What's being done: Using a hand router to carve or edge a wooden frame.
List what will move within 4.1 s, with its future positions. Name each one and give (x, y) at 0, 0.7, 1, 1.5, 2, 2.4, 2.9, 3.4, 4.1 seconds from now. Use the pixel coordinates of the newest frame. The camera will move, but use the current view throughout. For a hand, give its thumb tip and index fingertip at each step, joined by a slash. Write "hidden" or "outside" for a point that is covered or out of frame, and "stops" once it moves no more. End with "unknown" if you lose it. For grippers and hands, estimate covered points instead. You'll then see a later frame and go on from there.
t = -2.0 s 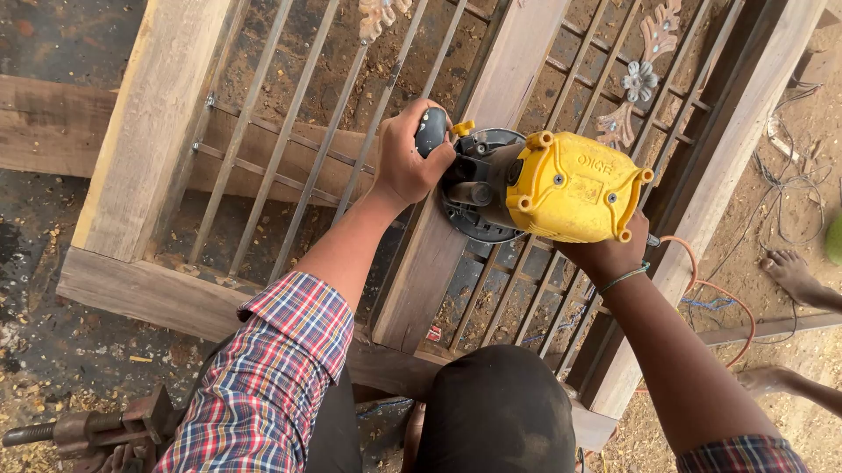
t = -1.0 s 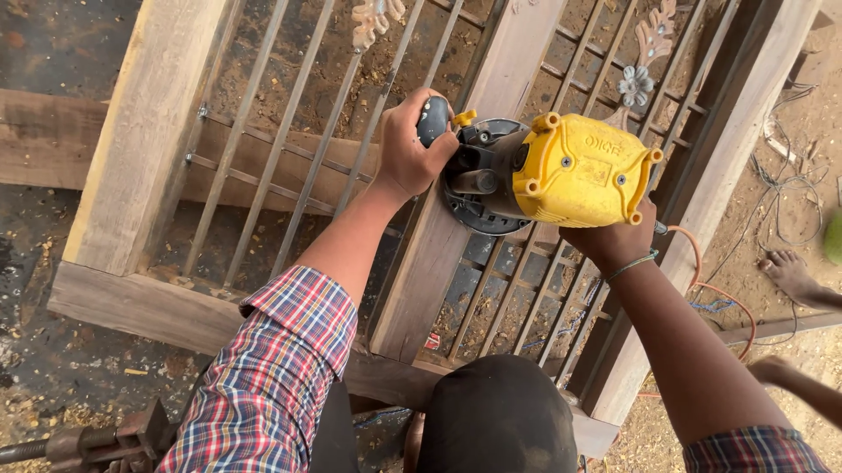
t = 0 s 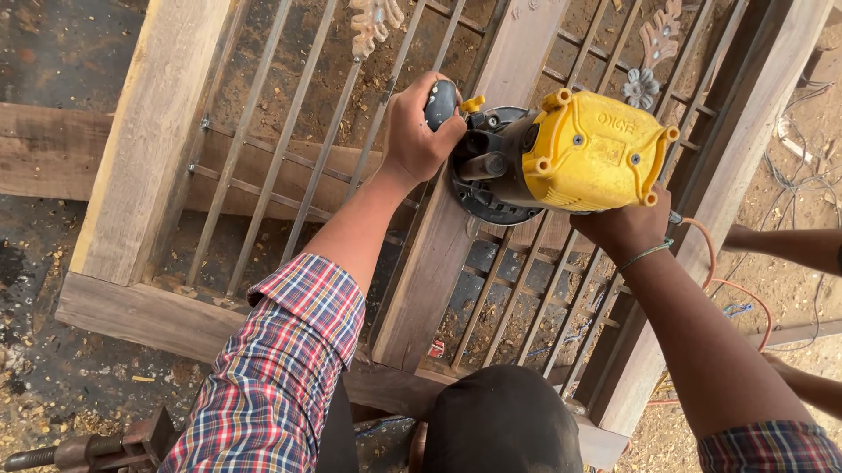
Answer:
yellow and black hand router: (563, 155) (577, 133) (582, 119) (595, 102) (602, 91) (605, 82) (609, 72) (612, 67) (617, 56)
left hand: (458, 117)/(453, 101) (473, 92)/(466, 75) (476, 78)/(470, 62) (487, 60)/(480, 45) (494, 47)/(483, 34) (497, 39)/(484, 26) (499, 30)/(490, 14) (501, 22)/(491, 13) (505, 11)/outside
right hand: (573, 191)/(575, 157) (575, 177)/(590, 139) (576, 168)/(595, 131) (590, 153)/(604, 111) (587, 139)/(609, 96) (591, 138)/(613, 96) (595, 129)/(616, 94) (597, 127)/(626, 94) (605, 116)/(626, 86)

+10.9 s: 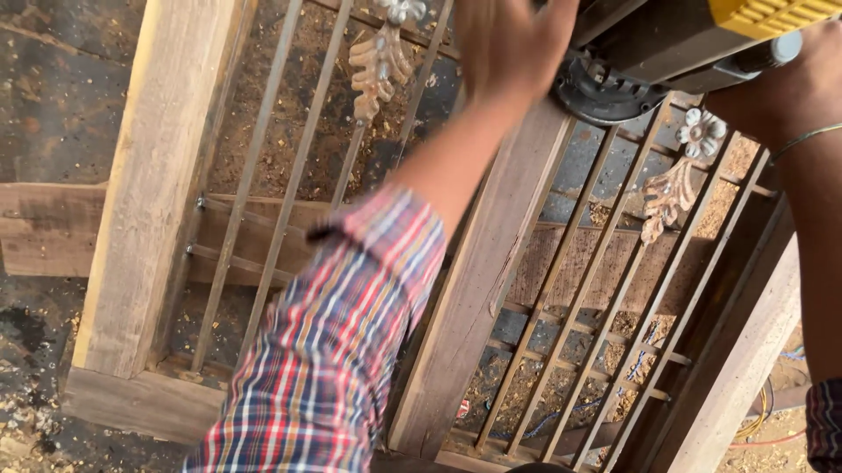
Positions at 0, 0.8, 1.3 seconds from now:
yellow and black hand router: (684, 33) (690, 14) outside
right hand: (696, 72)/(721, 35) (711, 69)/(750, 36) (714, 57)/(756, 6)

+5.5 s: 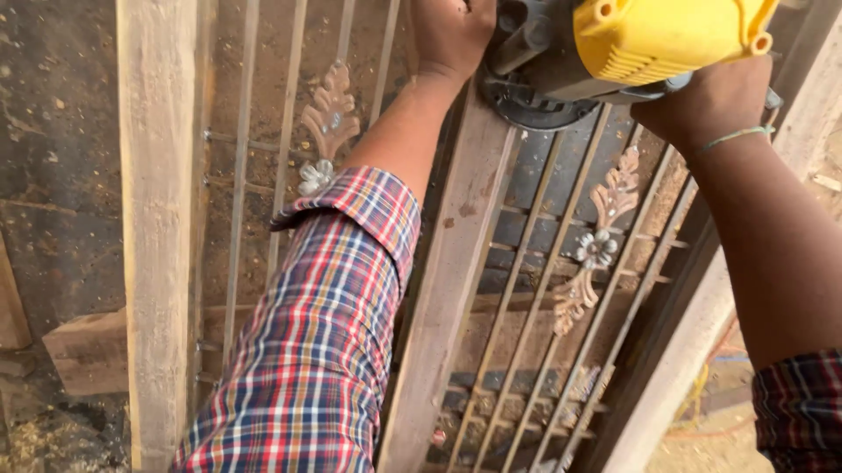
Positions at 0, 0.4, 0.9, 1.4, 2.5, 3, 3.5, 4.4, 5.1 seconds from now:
yellow and black hand router: (612, 46) (637, 30) (622, 28) (635, 12) outside outside outside outside outside
left hand: outside/(465, 5) outside outside outside outside outside outside outside outside
right hand: (636, 83)/(657, 40) (655, 70)/(668, 58) (653, 79)/(676, 67) (635, 62)/(671, 28) (651, 27)/outside (665, 21)/outside (664, 9)/outside outside outside

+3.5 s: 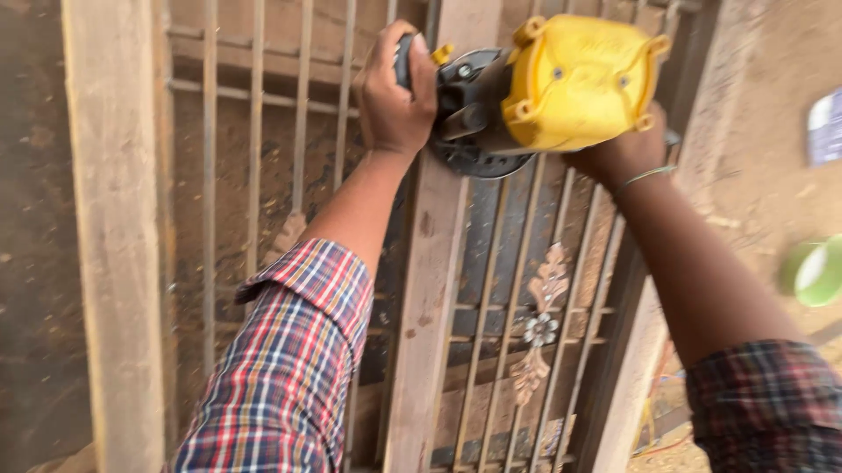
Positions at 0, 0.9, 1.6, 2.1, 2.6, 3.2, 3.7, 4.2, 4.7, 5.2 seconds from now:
yellow and black hand router: (542, 92) (549, 69) (551, 65) (556, 58) (562, 50) (561, 47) (556, 50) (560, 47) (574, 33) (556, 36)
left hand: (416, 40)/(411, 28) (425, 16)/(420, 4) (424, 5)/(418, 1) outside/(422, 1) outside/(423, 19) outside/(426, 25) outside/(425, 26) outside/(424, 31) outside outside
right hand: (552, 122)/(558, 86) (566, 105)/(571, 77) (576, 107)/(587, 76) (581, 97)/(593, 53) (591, 90)/(603, 53) (589, 76)/(603, 45) (582, 66)/(602, 42) (589, 60)/(602, 47) (590, 58)/(602, 39) (597, 63)/(609, 26)

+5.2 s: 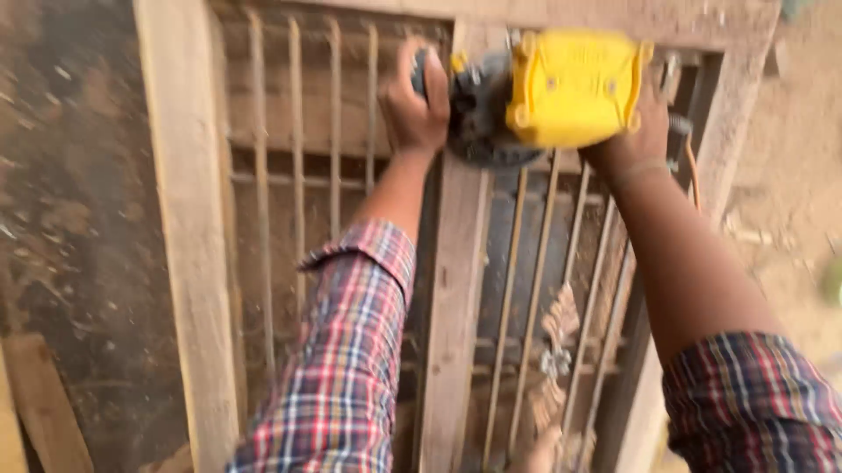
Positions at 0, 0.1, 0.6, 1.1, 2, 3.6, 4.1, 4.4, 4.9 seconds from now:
yellow and black hand router: (542, 95) (550, 91) (560, 84) (572, 99) (574, 126) (562, 135) (543, 91) (546, 46) (534, 39)
left hand: (432, 54)/(427, 36) (436, 57)/(429, 40) (436, 45)/(429, 42) (357, 130)/(341, 123) (212, 222)/(132, 190) (214, 222)/(127, 188) (297, 85)/(246, 35) outside/(440, 1) outside
right hand: (584, 110)/(593, 79) (585, 113)/(583, 92) (584, 128)/(598, 93) (589, 136)/(611, 103) (669, 89)/(627, 74) (592, 115)/(612, 87) (605, 76)/(589, 73) (582, 71)/(600, 48) (575, 72)/(598, 51)

